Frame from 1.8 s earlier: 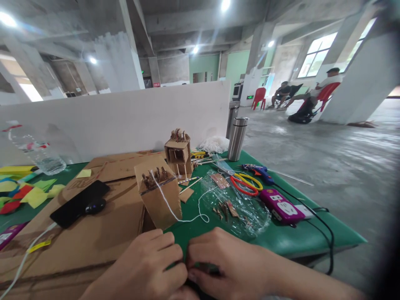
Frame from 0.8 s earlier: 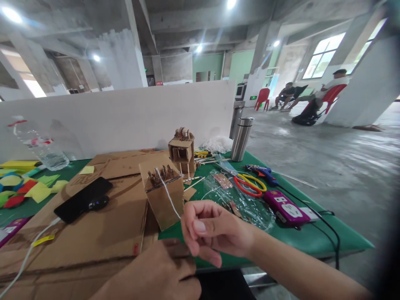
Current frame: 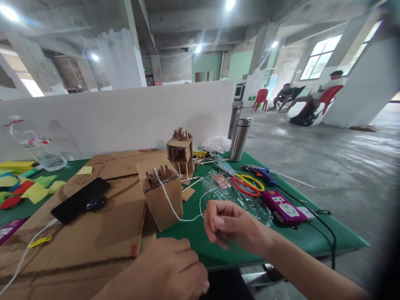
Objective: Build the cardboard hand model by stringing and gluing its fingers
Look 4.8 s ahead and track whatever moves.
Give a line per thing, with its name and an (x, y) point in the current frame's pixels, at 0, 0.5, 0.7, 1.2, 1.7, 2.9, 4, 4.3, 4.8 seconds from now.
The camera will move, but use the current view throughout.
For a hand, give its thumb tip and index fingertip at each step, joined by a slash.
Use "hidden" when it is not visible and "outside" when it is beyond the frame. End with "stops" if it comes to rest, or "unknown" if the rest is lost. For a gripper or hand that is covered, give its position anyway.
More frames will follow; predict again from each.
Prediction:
right hand: (214, 221)/(217, 231) (198, 229)/(199, 238) (223, 265)/(223, 266) (224, 268)/(225, 265) (172, 205)/(180, 215) (177, 209)/(182, 219) (178, 218)/(183, 227) (196, 218)/(202, 225) (202, 236)/(205, 240)

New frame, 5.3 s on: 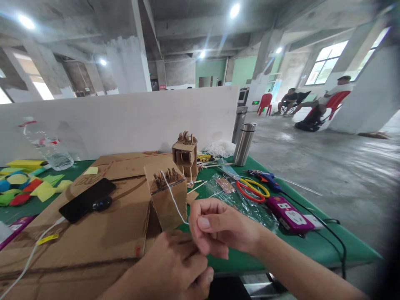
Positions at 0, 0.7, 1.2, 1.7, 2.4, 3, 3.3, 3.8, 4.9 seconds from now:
left hand: (206, 260)/(200, 273) (197, 248)/(189, 268) (193, 255)/(192, 263) (191, 239)/(186, 258) (181, 240)/(183, 226) (199, 255)/(201, 268) (189, 252)/(196, 259) (187, 238)/(189, 255) (192, 249)/(193, 264)
right hand: (198, 224)/(200, 234) (201, 220)/(204, 229) (208, 229)/(209, 237) (207, 226)/(210, 232) (210, 231)/(211, 239) (192, 215)/(195, 223) (203, 226)/(205, 234) (206, 225)/(209, 232) (201, 209)/(203, 219)

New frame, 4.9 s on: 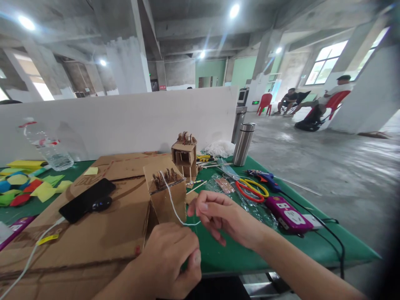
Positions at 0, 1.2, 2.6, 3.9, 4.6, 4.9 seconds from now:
left hand: (190, 248)/(192, 263) (197, 247)/(200, 258) (194, 244)/(203, 245) (187, 232)/(190, 213) (196, 248)/(203, 253) (185, 225)/(185, 207)
right hand: (199, 209)/(202, 219) (193, 213)/(196, 221) (208, 222)/(209, 230) (214, 229)/(217, 236) (206, 219)/(209, 229) (210, 223)/(214, 231)

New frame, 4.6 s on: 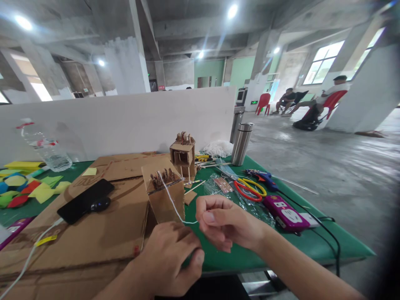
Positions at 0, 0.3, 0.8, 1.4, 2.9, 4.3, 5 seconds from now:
left hand: (194, 247)/(200, 252) (182, 225)/(183, 207) (196, 250)/(202, 256) (187, 230)/(186, 245) (191, 226)/(199, 228) (193, 231)/(195, 214) (187, 222)/(191, 224)
right hand: (202, 218)/(206, 228) (207, 222)/(210, 230) (190, 214)/(195, 223) (197, 206)/(203, 215) (204, 207)/(202, 215) (211, 210)/(210, 219) (209, 215)/(196, 216)

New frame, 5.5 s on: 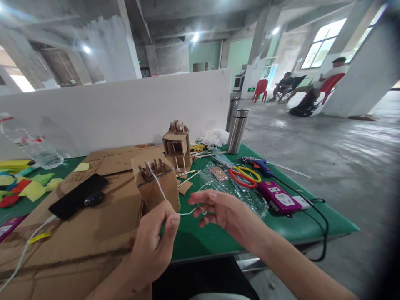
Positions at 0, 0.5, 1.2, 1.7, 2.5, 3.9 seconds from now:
left hand: (175, 215)/(173, 234) (186, 214)/(194, 211) (183, 214)/(188, 220) (180, 216)/(182, 230) (189, 219)/(187, 232) (187, 242)/(179, 196)
right hand: (208, 193)/(193, 197) (222, 177)/(190, 183) (225, 185)/(184, 186) (229, 175)/(195, 184) (194, 227)/(187, 222) (200, 210)/(202, 210)

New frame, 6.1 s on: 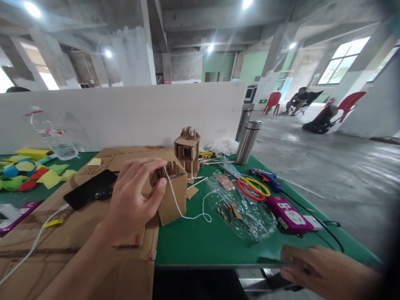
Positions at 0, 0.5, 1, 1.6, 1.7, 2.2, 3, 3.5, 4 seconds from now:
cardboard hand model with finger segments: (169, 191) (169, 191) (170, 191) (169, 187) (170, 186) (170, 185) (175, 186) (176, 186) (179, 187)
white string: (185, 217) (185, 217) (185, 217) (186, 206) (187, 206) (185, 208) (188, 201) (190, 204) (197, 176)
left hand: (161, 178)/(167, 165) (159, 181)/(163, 158) (159, 182)/(160, 158) (159, 178)/(163, 157) (158, 176)/(163, 156) (160, 175)/(163, 155) (168, 176)/(171, 158) (171, 176)/(171, 156) (174, 177)/(177, 162)

